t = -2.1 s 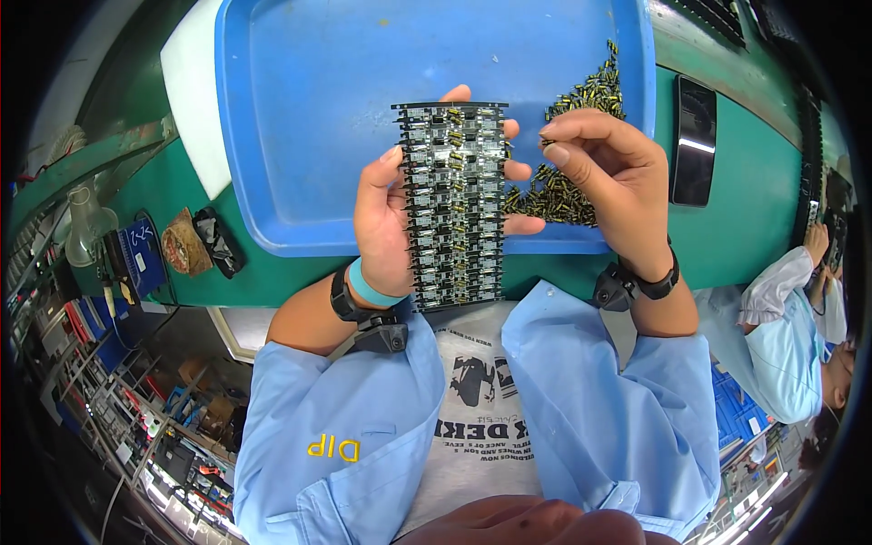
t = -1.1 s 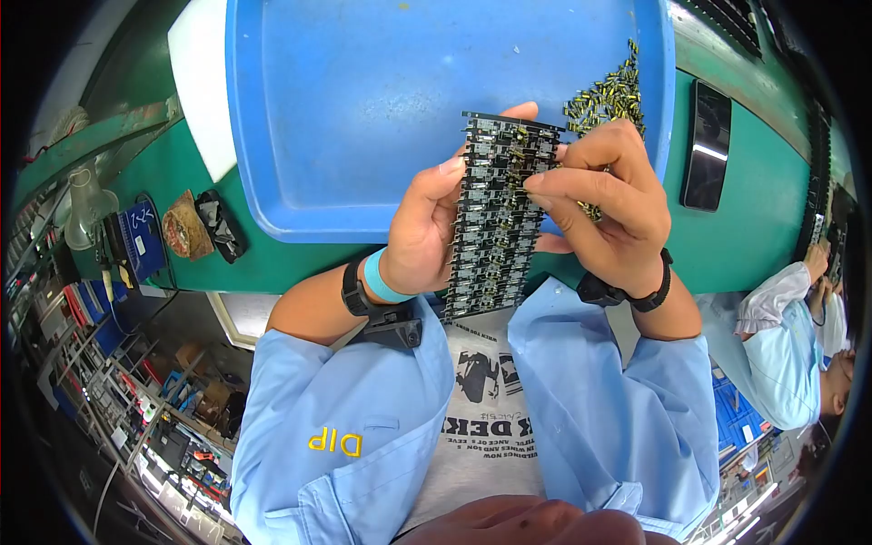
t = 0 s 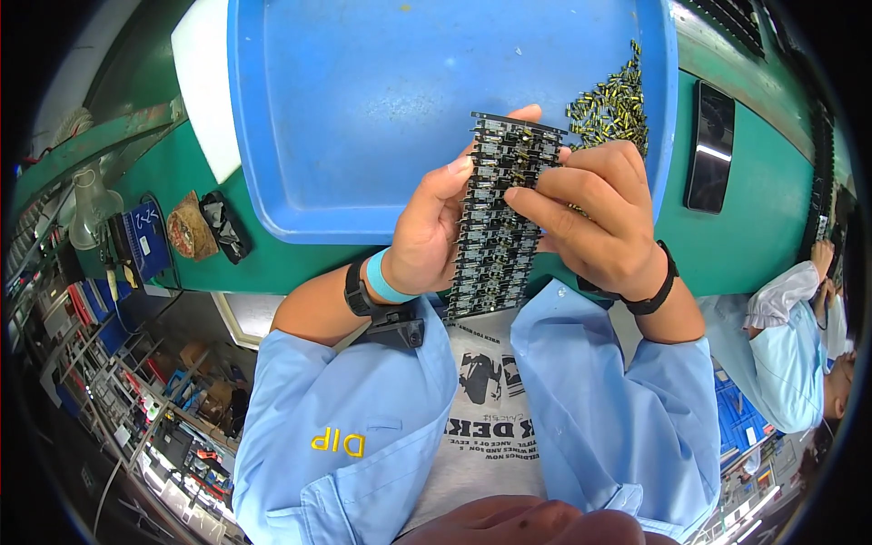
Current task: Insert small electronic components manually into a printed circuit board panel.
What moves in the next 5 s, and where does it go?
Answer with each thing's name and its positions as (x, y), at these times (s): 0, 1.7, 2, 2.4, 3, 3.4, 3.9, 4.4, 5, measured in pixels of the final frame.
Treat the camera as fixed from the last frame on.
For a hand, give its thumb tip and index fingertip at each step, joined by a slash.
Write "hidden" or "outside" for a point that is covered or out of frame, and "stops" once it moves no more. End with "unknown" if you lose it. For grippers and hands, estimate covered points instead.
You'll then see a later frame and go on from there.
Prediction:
black printed circuit board panel: (503, 218) (469, 197) (474, 202) (488, 213) (499, 215) (504, 213) (504, 214) (490, 204) (481, 200)
small black and yellow capacitor: hidden (562, 144) (564, 143) (554, 153) (518, 206) (512, 216) hidden hidden hidden
left hand: (455, 155)/(527, 112) (405, 125)/(480, 77) (417, 126)/(483, 80) (433, 138)/(497, 92) (459, 144)/(516, 106) (459, 143)/(527, 109) (466, 143)/(531, 111) (435, 137)/(511, 94) (418, 129)/(497, 83)
right hand: (546, 219)/(520, 193) (570, 154)/(560, 137) (573, 150)/(563, 132) (566, 157)/(562, 142) (548, 209)/(532, 192) (544, 224)/(521, 201) (542, 238)/(516, 211) (531, 221)/(499, 205) (577, 181)/(570, 153)

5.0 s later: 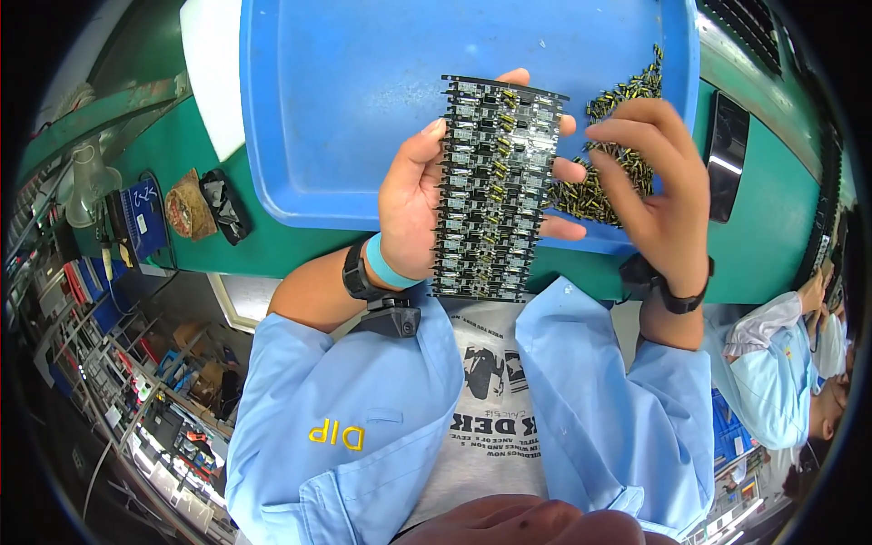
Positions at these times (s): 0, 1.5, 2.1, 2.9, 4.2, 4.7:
small black and yellow capacitor: hidden (588, 136) (571, 162) (512, 200) hidden hidden
left hand: (436, 114)/(519, 74) (417, 111)/(496, 66) (427, 112)/(502, 72) unknown
right hand: (593, 180)/(588, 151) (585, 148)/(587, 123) (571, 179)/(573, 155) (535, 202)/(523, 196) (546, 219)/(509, 205) (577, 185)/(567, 171)

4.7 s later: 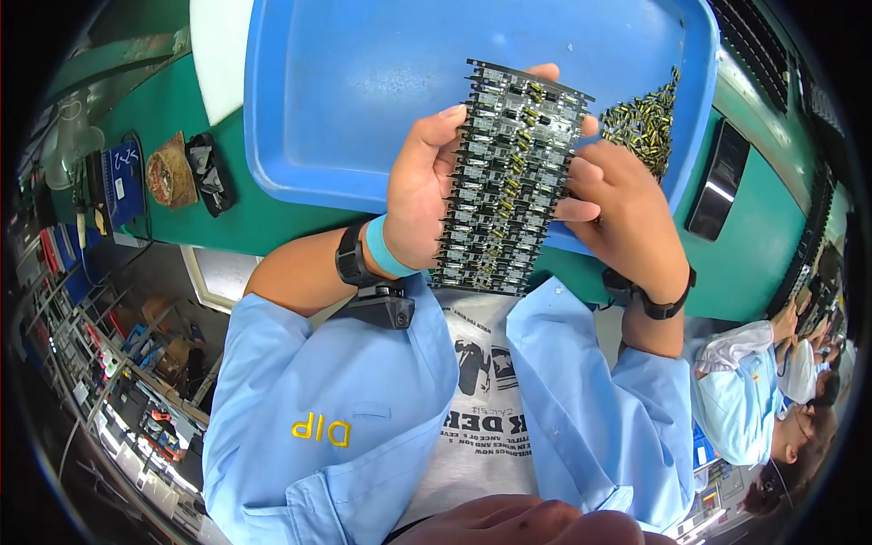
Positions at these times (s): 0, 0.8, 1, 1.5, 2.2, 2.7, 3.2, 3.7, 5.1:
black printed circuit board panel: (510, 183) (499, 181) (497, 181) (499, 176) (508, 174) (509, 174) (511, 173) (506, 171) (494, 173)
small black and yellow capacitor: hidden (596, 161) (607, 147) (606, 143) (521, 209) (511, 216) hidden hidden hidden
left hand: (461, 93)/(547, 68) (452, 96)/(534, 66) (451, 96)/(533, 67) (450, 92)/(536, 65) (464, 93)/(544, 72) (470, 98)/(549, 74) (474, 97)/(550, 76) (464, 90)/(549, 76) (448, 86)/(515, 43)
right hand: (581, 190)/(575, 176) (601, 169)/(606, 172) (609, 160)/(608, 151) (609, 155)/(607, 133) (541, 216)/(541, 199) (530, 225)/(525, 207) (533, 229)/(515, 207) (524, 242)/(507, 207) (517, 269)/(502, 255)

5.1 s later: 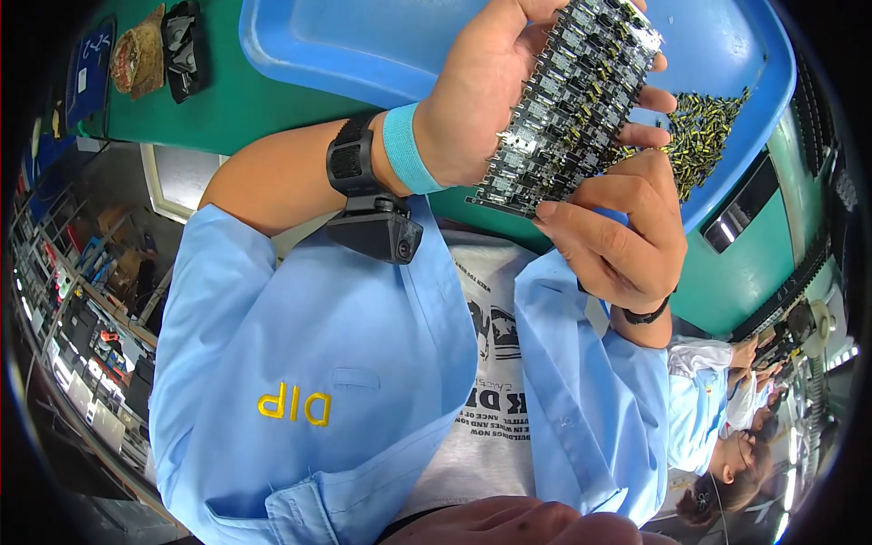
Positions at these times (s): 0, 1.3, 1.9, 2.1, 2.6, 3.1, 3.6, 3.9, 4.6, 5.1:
black printed circuit board panel: (570, 109) (576, 83) (581, 85) (578, 85) (585, 90) stops
small black and yellow capacitor: hidden hidden (662, 129) (674, 133) (681, 140) (593, 161) (568, 162) (567, 161) hidden hidden
left hand: outside outside/(656, 5) outside/(654, 20) outside/(657, 18) outside/(664, 32) outside/(670, 42) outside/(664, 39) outside/(661, 38) outside/(667, 43) outside/(665, 36)
right hand: (551, 225)/(548, 206) (613, 150)/(624, 137) (658, 142)/(666, 127) (668, 142)/(684, 120) (680, 146)/(685, 132) (602, 169)/(616, 155) (578, 171)/(585, 157) (584, 177)/(583, 158) (587, 187)/(581, 152) (573, 185)/(571, 159)

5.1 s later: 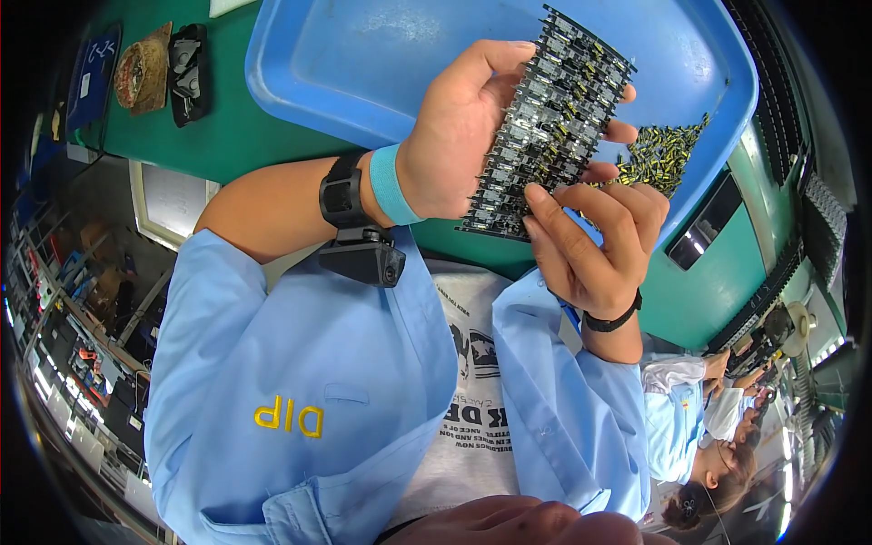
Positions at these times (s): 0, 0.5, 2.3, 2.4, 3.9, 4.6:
small black and yellow capacitor: hidden hidden (616, 182) (616, 181) (536, 206) (535, 209)
left hand: (529, 43)/(620, 75) (527, 27)/(628, 62) (507, 29)/(610, 63) (507, 29)/(611, 65) (540, 44)/(615, 81) (548, 48)/(621, 85)
right hand: (537, 217)/(533, 194) (588, 211)/(605, 180) (613, 194)/(623, 176) (612, 194)/(622, 177) (550, 213)/(542, 196) (549, 227)/(541, 204)

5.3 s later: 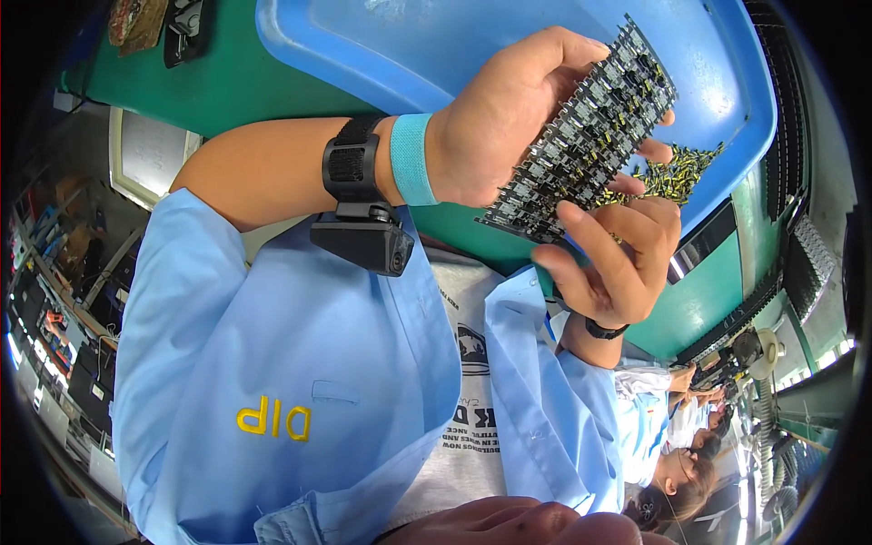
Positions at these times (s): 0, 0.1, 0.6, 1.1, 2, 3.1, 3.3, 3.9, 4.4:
black printed circuit board panel: (582, 139) (584, 136) (582, 135) (574, 117) (571, 116) (576, 122) (574, 119) (574, 116) (578, 107)
small black and yellow capacitor: hidden hidden hidden (599, 187) (632, 186) (536, 210) (536, 210) hidden hidden
left hand: (594, 51)/(660, 107) (594, 51)/(665, 111) (582, 29)/(672, 89) (554, 2)/(662, 44) (558, 6)/(641, 50) (586, 9)/(692, 57) (578, 23)/(649, 63) (571, 15)/(661, 57) outside/(668, 57)
right hand: (532, 249)/(554, 211) (525, 251)/(552, 206) (530, 263)/(563, 216) (606, 198)/(611, 178) (627, 197)/(639, 182) (547, 223)/(553, 202) (546, 222)/(551, 202) (556, 231)/(555, 216) (551, 211)/(610, 171)

